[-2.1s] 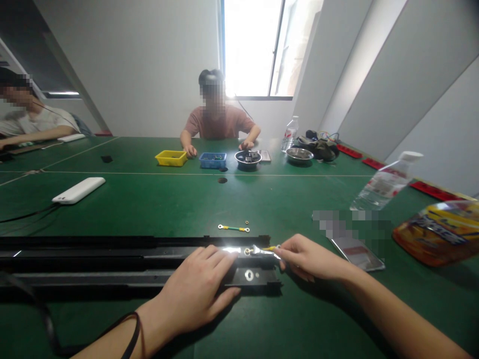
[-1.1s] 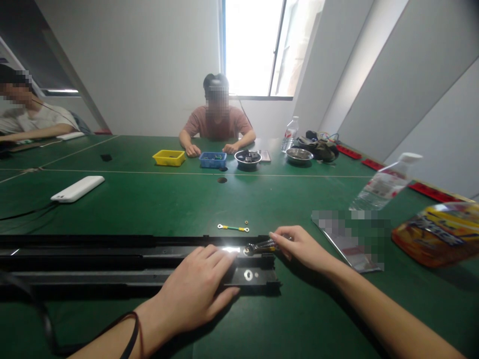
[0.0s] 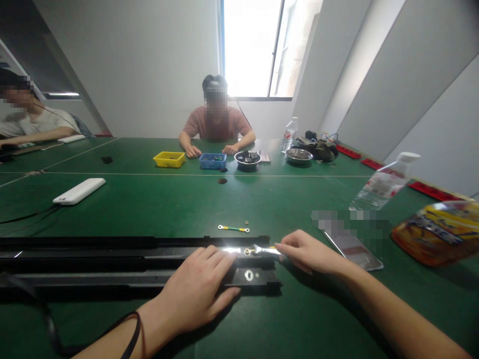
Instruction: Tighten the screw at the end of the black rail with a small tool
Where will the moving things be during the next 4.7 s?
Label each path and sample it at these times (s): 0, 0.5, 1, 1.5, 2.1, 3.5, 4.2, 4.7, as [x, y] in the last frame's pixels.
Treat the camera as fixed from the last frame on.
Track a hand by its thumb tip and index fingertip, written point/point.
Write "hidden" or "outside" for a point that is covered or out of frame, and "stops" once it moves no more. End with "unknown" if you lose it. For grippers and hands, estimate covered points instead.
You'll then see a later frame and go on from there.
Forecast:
small silver wrench: [270, 250] [269, 243] [266, 253] [268, 253] [274, 242] [267, 253] [272, 240] [267, 243]
right hand: [272, 248]/[284, 264] [270, 235]/[283, 251] [268, 252]/[281, 267] [270, 253]/[284, 272] [276, 239]/[284, 252] [271, 251]/[284, 270] [274, 233]/[284, 247] [268, 236]/[279, 251]

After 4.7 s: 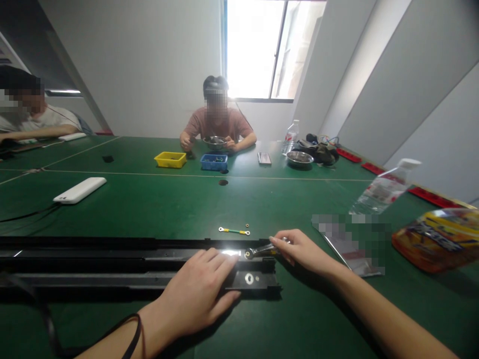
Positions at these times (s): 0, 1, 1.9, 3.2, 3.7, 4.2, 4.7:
small silver wrench: [268, 246] [270, 255] [269, 253] [271, 246] [269, 248] [268, 258] [273, 252]
right hand: [269, 239]/[279, 254] [275, 251]/[284, 265] [271, 247]/[279, 262] [273, 237]/[281, 252] [270, 241]/[279, 257] [271, 256]/[285, 271] [274, 245]/[286, 261]

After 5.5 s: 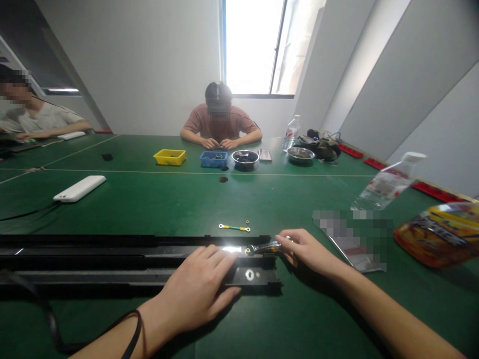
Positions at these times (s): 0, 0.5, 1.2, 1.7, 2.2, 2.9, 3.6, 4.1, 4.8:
small silver wrench: [271, 244] [268, 254] [277, 244] [271, 243] [270, 246] [269, 254] [273, 251] [270, 241] [268, 243]
right hand: [273, 238]/[282, 255] [274, 252]/[285, 271] [279, 238]/[286, 254] [273, 234]/[283, 253] [271, 240]/[279, 258] [273, 252]/[283, 272] [277, 246]/[284, 260] [272, 233]/[285, 250] [270, 234]/[281, 251]

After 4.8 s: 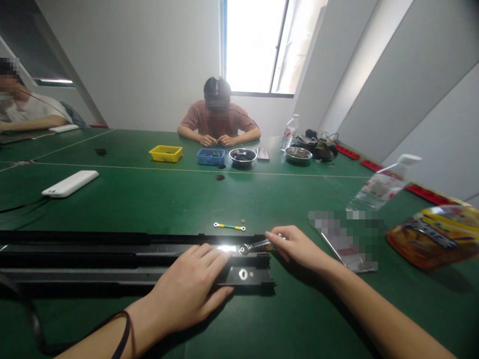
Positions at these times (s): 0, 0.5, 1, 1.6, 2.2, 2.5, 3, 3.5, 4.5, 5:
small silver wrench: [263, 242] [262, 252] [263, 254] [267, 240] [266, 242] [265, 242] [264, 242] [261, 252] [269, 249] [264, 240]
right hand: [265, 233]/[275, 250] [266, 252]/[276, 267] [267, 251]/[277, 269] [271, 234]/[280, 251] [267, 234]/[277, 253] [267, 234]/[276, 252] [265, 235]/[274, 254] [264, 253]/[275, 268] [270, 244]/[279, 258] [265, 233]/[275, 249]

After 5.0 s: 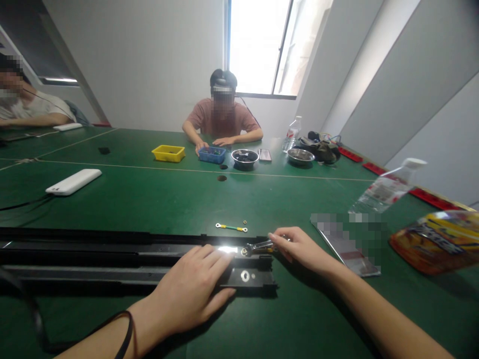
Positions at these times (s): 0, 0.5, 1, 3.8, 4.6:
small silver wrench: [267, 242] [266, 245] [264, 254] [263, 253] [268, 256]
left hand: [231, 291]/[238, 259] [231, 290]/[239, 259] [231, 290]/[238, 259] outside/[263, 340] [236, 287]/[231, 262]
right hand: [268, 235]/[277, 252] [267, 238]/[274, 254] [268, 254]/[279, 270] [268, 250]/[277, 265] [271, 251]/[280, 270]

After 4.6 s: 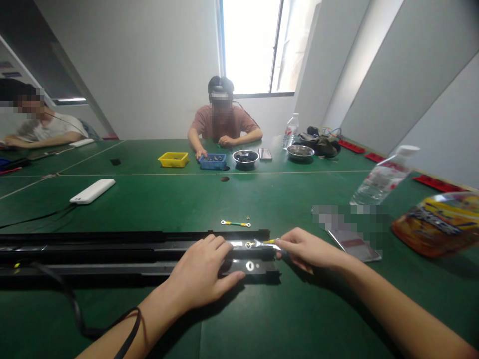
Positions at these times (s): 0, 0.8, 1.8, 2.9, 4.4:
small silver wrench: [269, 246] [268, 236] [268, 246] [269, 237] [271, 238]
right hand: [272, 241]/[281, 259] [267, 227]/[280, 243] [270, 243]/[284, 260] [269, 229]/[281, 244] [273, 234]/[281, 248]

